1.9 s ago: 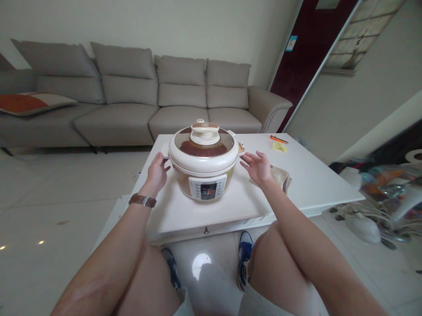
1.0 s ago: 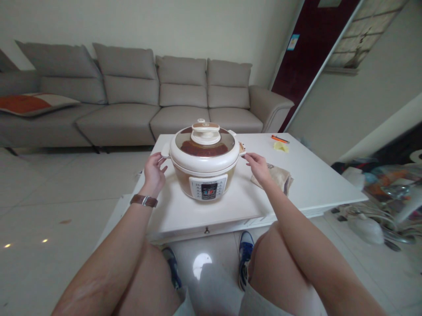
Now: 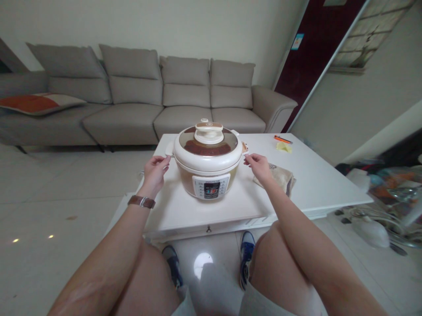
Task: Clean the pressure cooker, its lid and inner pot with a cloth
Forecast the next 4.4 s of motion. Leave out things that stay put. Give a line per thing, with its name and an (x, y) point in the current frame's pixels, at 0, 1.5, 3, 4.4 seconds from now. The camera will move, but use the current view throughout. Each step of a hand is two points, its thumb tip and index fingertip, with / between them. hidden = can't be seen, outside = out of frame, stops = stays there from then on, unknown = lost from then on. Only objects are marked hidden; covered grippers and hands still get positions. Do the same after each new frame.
left hand: (171, 157)/(163, 161) (172, 154)/(170, 159) (173, 153)/(172, 159) (174, 152)/(174, 159)

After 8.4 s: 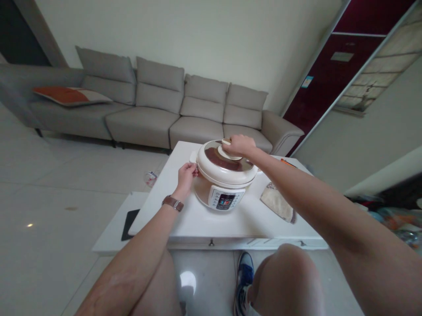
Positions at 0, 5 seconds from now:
round pressure cooker lid: (227, 161) (208, 207)
cream and gold pressure cooker body: (224, 190) (240, 167)
left hand: (199, 162)/(196, 169) (177, 204)/(179, 198)
right hand: (224, 146)/(231, 144) (242, 191)/(239, 200)

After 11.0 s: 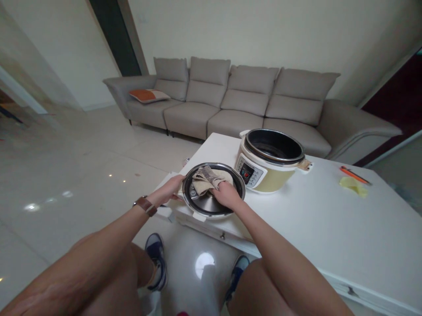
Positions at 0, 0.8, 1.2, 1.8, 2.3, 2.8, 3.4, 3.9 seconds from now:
beige patterned cloth: (210, 180) (213, 179) (209, 178) (206, 188) (210, 177) (230, 167) (210, 175) (214, 175)
left hand: (189, 178)/(191, 181) (191, 195)/(191, 181) (184, 203)/(190, 185) (184, 203)/(188, 186) (185, 197)/(191, 182) (190, 192)/(190, 179) (187, 179)/(191, 180) (183, 173)/(188, 182)
right hand: (211, 188)/(211, 187) (215, 185)/(212, 178) (209, 184)/(212, 185) (209, 197)/(202, 190) (213, 188)/(209, 180) (230, 177)/(226, 166) (211, 179)/(208, 170) (224, 176)/(221, 168)

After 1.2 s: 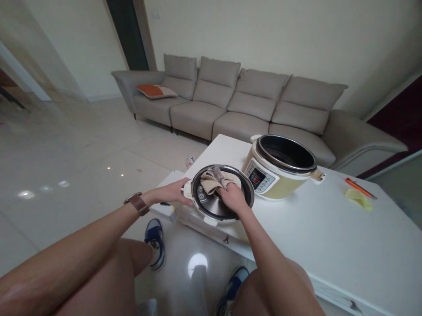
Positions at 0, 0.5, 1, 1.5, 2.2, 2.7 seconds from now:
beige patterned cloth: (218, 181) (216, 190) (220, 179) (241, 171) (221, 178) (225, 178)
left hand: (195, 204)/(199, 186) (193, 204)/(196, 187) (195, 198)/(200, 183) (199, 193)/(198, 179) (197, 180)/(200, 181) (194, 173)/(196, 183)
right hand: (218, 187)/(220, 187) (219, 200)/(211, 192) (223, 191)/(218, 182) (241, 181)/(237, 169) (222, 182)/(218, 172) (236, 180)/(232, 171)

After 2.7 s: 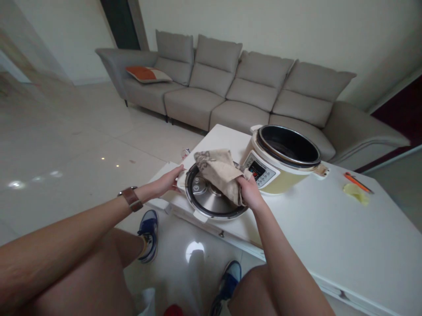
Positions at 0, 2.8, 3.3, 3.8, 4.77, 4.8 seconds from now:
beige patterned cloth: (221, 172) (235, 169) (219, 192) (225, 182) (235, 164) (233, 166)
right hand: (232, 175)/(228, 165) (242, 181)/(235, 171) (229, 193)/(220, 188) unknown

